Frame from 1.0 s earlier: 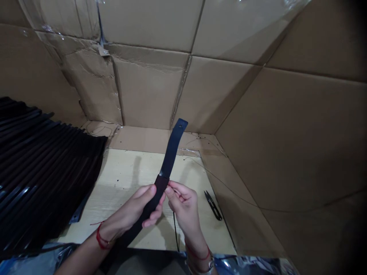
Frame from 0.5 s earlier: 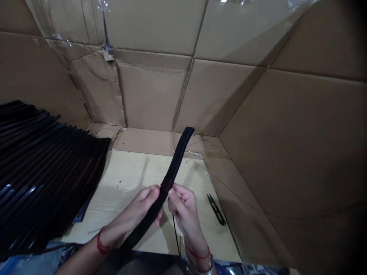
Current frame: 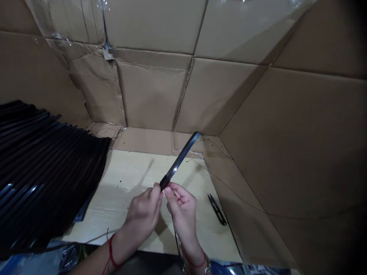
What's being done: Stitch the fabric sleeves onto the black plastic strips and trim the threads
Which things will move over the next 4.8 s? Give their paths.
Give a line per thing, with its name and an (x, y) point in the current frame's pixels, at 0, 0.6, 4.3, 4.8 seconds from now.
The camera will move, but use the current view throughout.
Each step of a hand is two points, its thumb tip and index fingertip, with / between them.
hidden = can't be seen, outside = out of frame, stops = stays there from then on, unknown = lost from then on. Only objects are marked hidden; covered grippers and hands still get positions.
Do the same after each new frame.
black plastic strip with fabric sleeve: (163, 185) (150, 191) hidden hidden
left hand: (159, 194)/(161, 190) (153, 182)/(154, 193) unknown
right hand: (165, 186)/(161, 185) (160, 184)/(155, 191) unknown

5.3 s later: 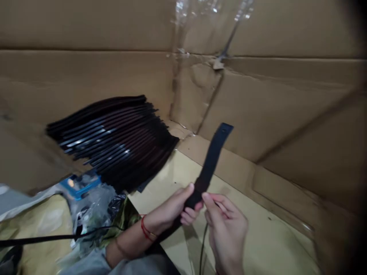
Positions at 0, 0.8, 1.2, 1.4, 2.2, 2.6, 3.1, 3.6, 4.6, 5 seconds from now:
black plastic strip with fabric sleeve: (195, 197) (208, 234) (229, 225) (224, 227) (224, 232) (223, 235) (228, 235) (223, 248) (234, 244) (235, 240)
thin black cord: (204, 241) outside outside outside outside outside outside outside outside outside
left hand: (194, 182)/(199, 208) (213, 210)/(212, 245) (232, 230)/(220, 240) (227, 225)/(219, 242) (225, 213)/(212, 244) (224, 216)/(222, 247) (234, 231)/(228, 246) (230, 231)/(220, 265) (238, 233)/(230, 267) (240, 252)/(225, 248)
right hand: (204, 197)/(205, 201) (225, 223)/(216, 215) (232, 227)/(226, 216) (234, 229)/(230, 220) (241, 233)/(236, 254) (244, 233)/(229, 223) (241, 232)/(235, 234) (242, 246)/(221, 226) (254, 236)/(240, 236) (252, 246)/(239, 229)

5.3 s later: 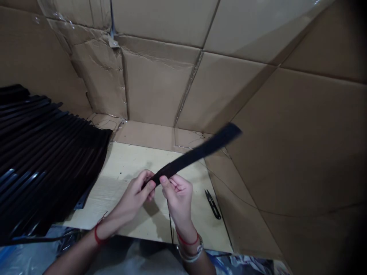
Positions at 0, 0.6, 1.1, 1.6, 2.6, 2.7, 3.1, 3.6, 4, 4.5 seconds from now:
black plastic strip with fabric sleeve: (156, 180) (157, 177) (156, 186) (158, 184) (154, 181) (155, 188) (153, 179) (155, 178) (153, 193) (149, 192)
thin black cord: (171, 228) (169, 222) (170, 222) (172, 222) (171, 241) (170, 225) (170, 240) (175, 239) (175, 239) (173, 225)
left hand: (155, 182)/(153, 192) (155, 178)/(153, 192) (159, 182)/(157, 193) (156, 178)/(158, 194) (157, 182)/(156, 184) (156, 182)/(157, 195) (155, 180)/(155, 186) (155, 181)/(157, 187) (155, 181)/(154, 199) (150, 178)/(148, 205)
right hand: (162, 176)/(158, 183) (160, 172)/(157, 178) (160, 175)/(161, 188) (157, 177)/(156, 180) (158, 176)/(155, 175) (155, 179)/(153, 183) (160, 176)/(154, 177) (158, 181)/(155, 177) (156, 182)/(159, 194) (155, 183)/(154, 186)

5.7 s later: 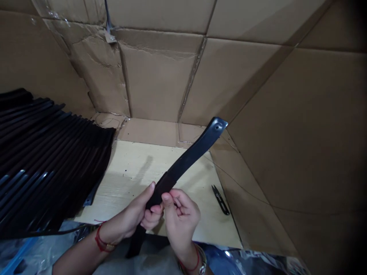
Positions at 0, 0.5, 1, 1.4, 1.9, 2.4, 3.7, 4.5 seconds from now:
black plastic strip with fabric sleeve: (155, 199) (157, 197) (155, 190) (158, 191) (158, 186) (163, 183) (158, 195) (164, 185)
left hand: (154, 180)/(152, 210) (154, 182)/(155, 207) (155, 184)/(153, 207) (161, 192)/(159, 205) (163, 188)/(161, 194) (161, 184)/(162, 197) (158, 177)/(162, 195) (160, 179)/(161, 196)
right hand: (163, 189)/(164, 200) (167, 185)/(159, 181) (164, 184)/(155, 184) (162, 184)/(155, 184) (161, 182)/(161, 181) (163, 184)/(157, 180) (163, 181)/(159, 181) (162, 182)/(160, 189)

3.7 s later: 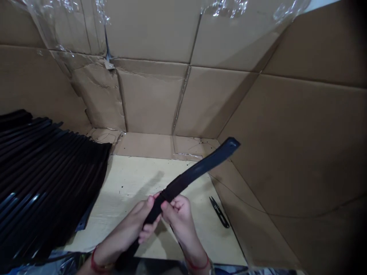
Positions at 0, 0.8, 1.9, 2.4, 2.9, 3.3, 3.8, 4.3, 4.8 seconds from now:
black plastic strip with fabric sleeve: (157, 207) (162, 195) (162, 193) (151, 197) (127, 176) (145, 180) (145, 188) (149, 199) (151, 200)
thin black cord: (175, 235) hidden hidden (162, 201) (173, 216) (173, 216) (163, 234) (168, 238) (171, 233)
left hand: (155, 188)/(160, 207) (158, 190)/(159, 208) (159, 193)/(159, 206) (148, 181)/(147, 203) (125, 171)/(129, 187) (145, 181)/(145, 195) (144, 185)/(145, 203) (148, 194)/(152, 212) (152, 192)/(153, 213)
right hand: (161, 191)/(157, 192) (160, 193)/(158, 200) (161, 193)/(159, 199) (168, 204)/(168, 211) unknown

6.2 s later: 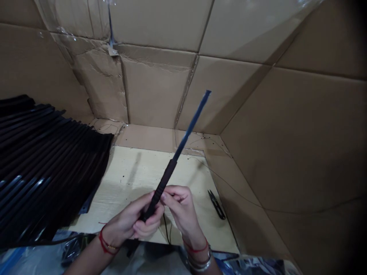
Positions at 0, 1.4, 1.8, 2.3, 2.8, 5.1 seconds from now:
black plastic strip with fabric sleeve: (156, 199) (159, 182) (164, 143) (163, 140) (166, 138) (180, 131)
thin black cord: (166, 228) (176, 224) (179, 178) (180, 172) (181, 176) (185, 185)
left hand: (156, 192)/(148, 221) (159, 173)/(159, 192) (164, 137)/(162, 147) (165, 134)/(164, 144) (164, 130)/(163, 147) (161, 140)/(162, 128)
right hand: (159, 192)/(156, 191) (162, 176)/(165, 189) (167, 137)/(169, 144) (167, 134)/(168, 141) (169, 131)/(169, 139) (180, 133)/(181, 144)

